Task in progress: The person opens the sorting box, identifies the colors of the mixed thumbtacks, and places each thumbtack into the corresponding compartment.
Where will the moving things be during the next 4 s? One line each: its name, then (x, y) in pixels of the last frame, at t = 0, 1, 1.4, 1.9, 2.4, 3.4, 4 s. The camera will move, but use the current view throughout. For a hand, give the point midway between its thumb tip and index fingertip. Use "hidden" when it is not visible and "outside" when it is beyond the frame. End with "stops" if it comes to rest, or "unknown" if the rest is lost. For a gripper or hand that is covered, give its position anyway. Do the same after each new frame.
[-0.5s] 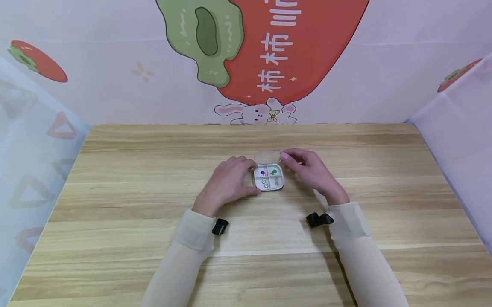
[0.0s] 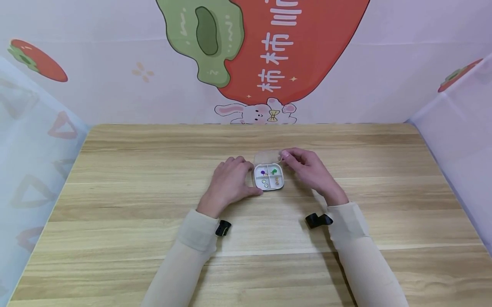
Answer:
right hand: (278, 154) (277, 164) (276, 168) (275, 177) (273, 177) (270, 179) (269, 178)

